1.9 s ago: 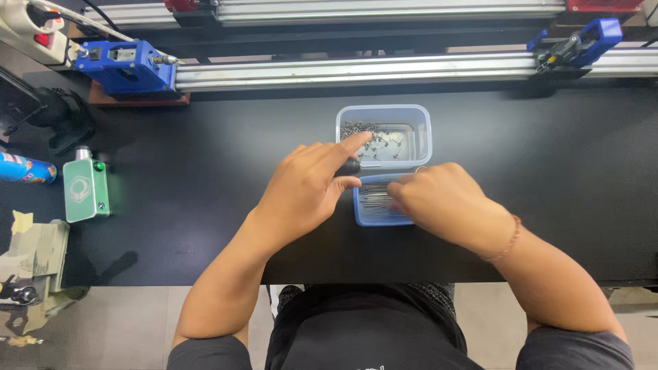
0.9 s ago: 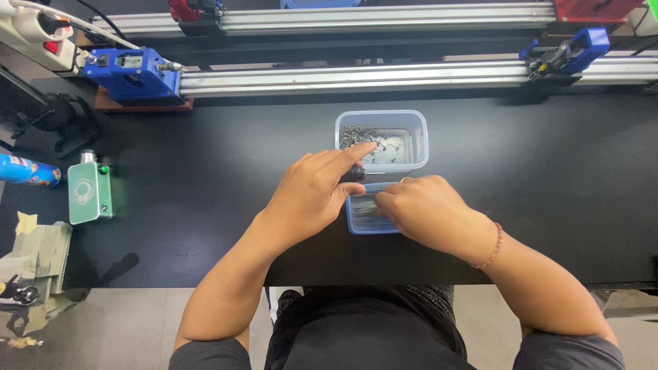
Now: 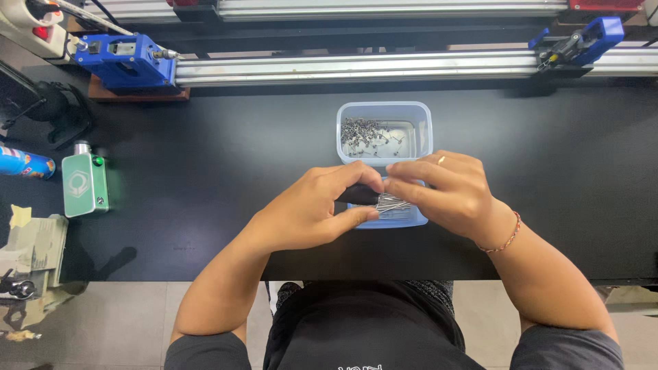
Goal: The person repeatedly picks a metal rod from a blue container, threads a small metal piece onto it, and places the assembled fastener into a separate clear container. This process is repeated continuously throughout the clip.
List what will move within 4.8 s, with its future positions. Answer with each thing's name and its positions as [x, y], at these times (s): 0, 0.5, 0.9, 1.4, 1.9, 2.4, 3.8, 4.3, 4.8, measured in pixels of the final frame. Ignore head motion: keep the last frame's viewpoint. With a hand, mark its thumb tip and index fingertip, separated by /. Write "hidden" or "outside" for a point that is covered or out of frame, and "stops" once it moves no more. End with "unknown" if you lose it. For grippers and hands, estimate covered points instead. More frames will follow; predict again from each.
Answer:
black coiling jig handle with metal pin: [358, 194] [362, 174] [360, 170] [361, 175] [370, 178] [372, 178] [368, 178] [326, 141] [341, 157]
black oval coiling jig cap: [428, 182] [419, 180] [400, 167] [387, 174] [395, 174] [397, 173] [395, 176] [428, 165] hidden
thin metal wire: hidden hidden hidden hidden [377, 199] [379, 194] [376, 179] hidden hidden
left hand: [376, 217]/[383, 194] [367, 186]/[377, 162] [363, 171]/[370, 156] [365, 181]/[373, 159] [368, 177]/[384, 161] [370, 174]/[388, 147] [366, 175]/[384, 158] [328, 154]/[342, 110] [353, 169]/[358, 127]
right hand: [402, 186]/[390, 193] [418, 191]/[400, 181] [403, 171]/[402, 158] [401, 179]/[385, 164] [406, 143]/[407, 211] [406, 146]/[412, 204] [385, 189]/[389, 159] [407, 166]/[415, 159] [397, 189]/[406, 197]

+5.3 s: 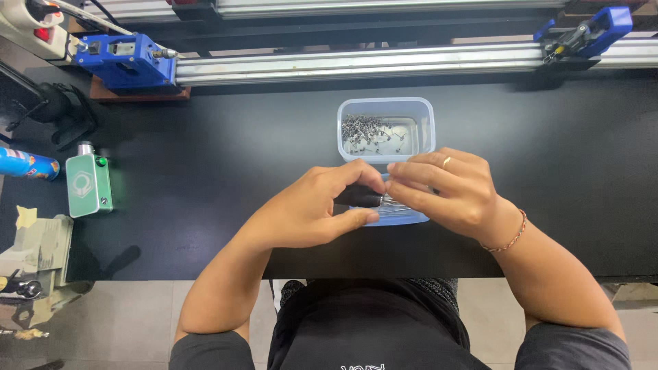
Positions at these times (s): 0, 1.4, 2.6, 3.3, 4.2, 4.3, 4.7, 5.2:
black coiling jig handle with metal pin: [359, 196] [359, 171] [358, 173] [365, 175] [358, 173] [368, 174] [329, 140] [334, 143]
black oval coiling jig cap: hidden [404, 164] [389, 170] [398, 173] [396, 173] [399, 174] [435, 158] hidden
left hand: [377, 221]/[384, 194] [361, 173]/[368, 153] [360, 174]/[377, 154] [356, 172]/[373, 125] [358, 174]/[382, 162] [363, 174]/[384, 143] [326, 145]/[346, 112] [347, 156]/[346, 118]
right hand: [397, 182]/[387, 191] [406, 173]/[406, 151] [393, 194]/[396, 153] [403, 156]/[411, 203] [390, 190]/[394, 161] [387, 190]/[396, 167] [422, 165]/[433, 163] [396, 195]/[401, 201]

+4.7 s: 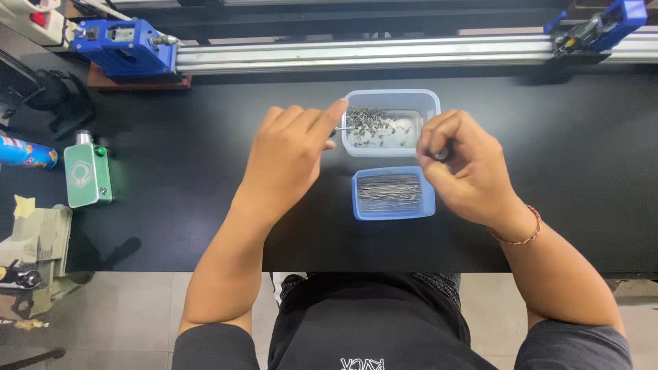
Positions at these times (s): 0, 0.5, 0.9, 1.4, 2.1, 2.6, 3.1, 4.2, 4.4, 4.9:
black coiling jig handle with metal pin: [333, 132] [339, 135] [364, 195] [371, 187] [368, 164] [368, 167] [380, 172] [377, 173] [364, 165] [365, 166]
black oval coiling jig cap: [442, 151] hidden hidden hidden [413, 157] [397, 164] [408, 168] [407, 171] [401, 166] [402, 167]
thin metal wire: hidden hidden hidden hidden hidden [378, 168] [391, 195] [387, 175] hidden hidden
left hand: [330, 137]/[351, 103] [352, 148]/[351, 109] [383, 206]/[389, 187] [387, 202]/[397, 182] [371, 167]/[381, 148] [373, 173]/[383, 149] [380, 175]/[394, 151] [369, 167]/[394, 136] [363, 163]/[388, 153] [365, 163]/[393, 154]
right hand: [429, 158]/[440, 156] [400, 188]/[406, 195] [403, 192]/[395, 197] [408, 175]/[401, 185] [419, 161]/[418, 137] [410, 173]/[396, 154] [416, 151]/[411, 207] [417, 143]/[420, 209] [425, 152]/[400, 153] [422, 148]/[411, 187]

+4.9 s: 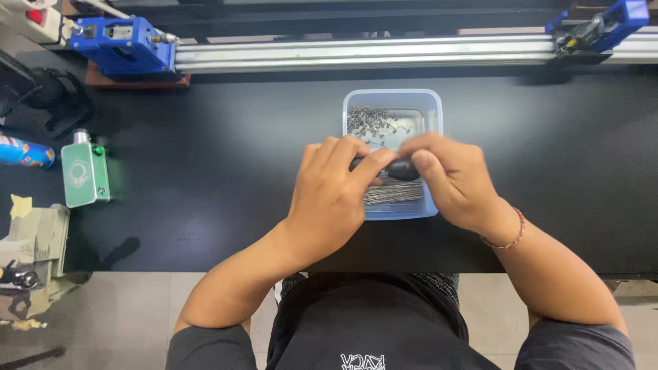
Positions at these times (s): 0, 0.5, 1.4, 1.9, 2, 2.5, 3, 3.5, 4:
black coiling jig handle with metal pin: [366, 168] [355, 142] [367, 195] [374, 186] [374, 181] [366, 162] stops
black oval coiling jig cap: [403, 169] [418, 158] [440, 166] [452, 170] [455, 171] [410, 160] [394, 162] [400, 163] [402, 166]
thin metal wire: hidden hidden [407, 170] [403, 165] [401, 168] [392, 182] [383, 195] hidden hidden
left hand: [367, 164]/[394, 155] [360, 169]/[386, 114] [386, 210]/[392, 188] [390, 203]/[401, 184] [389, 196]/[401, 179] [370, 165]/[381, 145] [374, 171]/[384, 148] [372, 166]/[390, 150] [353, 166]/[392, 152]
right hand: [423, 149]/[412, 189] [399, 169]/[408, 157] [410, 189]/[398, 194] [408, 176]/[403, 183] [418, 160]/[408, 152] [417, 161]/[414, 145] [416, 172]/[394, 176] [421, 140]/[406, 187] [420, 143]/[424, 207]

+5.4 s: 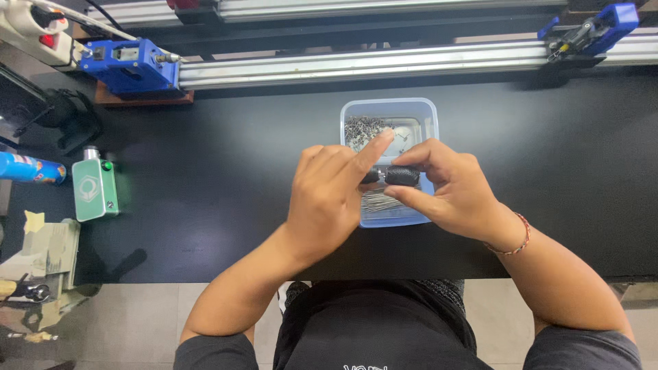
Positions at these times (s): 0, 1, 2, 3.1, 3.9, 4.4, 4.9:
black coiling jig handle with metal pin: [370, 177] [359, 197] [365, 172] [361, 172] [370, 177] stops
left hand: [336, 160]/[377, 131] [374, 209]/[385, 187] [368, 174]/[376, 157] [366, 177]/[383, 156] [368, 176]/[380, 134] [363, 177]/[378, 135] [363, 168]/[384, 140]
right hand: [391, 192]/[399, 165] [403, 194]/[389, 198] [414, 175]/[405, 149] [413, 150]/[405, 196] [406, 169]/[406, 191] [398, 177]/[399, 166] [392, 190]/[399, 164]

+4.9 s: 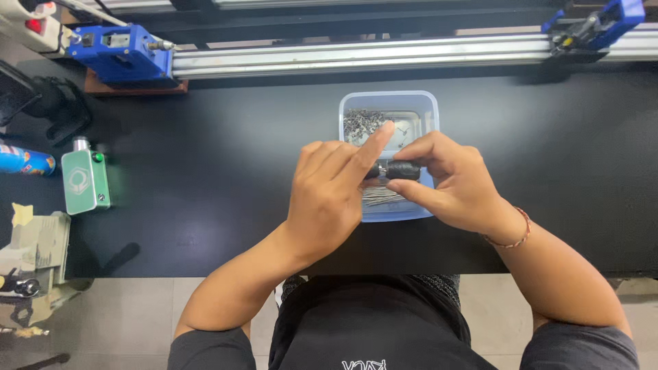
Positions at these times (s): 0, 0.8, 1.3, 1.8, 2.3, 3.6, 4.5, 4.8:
black coiling jig handle with metal pin: [372, 170] [339, 146] [364, 195] [365, 167] [362, 165] [370, 170] [368, 171] [378, 174]
black oval coiling jig cap: [403, 170] hidden hidden [434, 167] [408, 160] [397, 169] stops
left hand: [365, 164]/[387, 135] [341, 156]/[352, 115] [384, 220]/[389, 194] [372, 174]/[381, 155] [367, 169]/[372, 150] [373, 167]/[381, 127] [372, 173]/[383, 161] [374, 173]/[396, 152]
right hand: [393, 186]/[401, 161] [405, 191]/[421, 198] [400, 187]/[395, 192] [420, 174]/[412, 150] [413, 168]/[412, 156] [399, 174]/[395, 162] [397, 190]/[400, 153] [414, 141]/[420, 208]

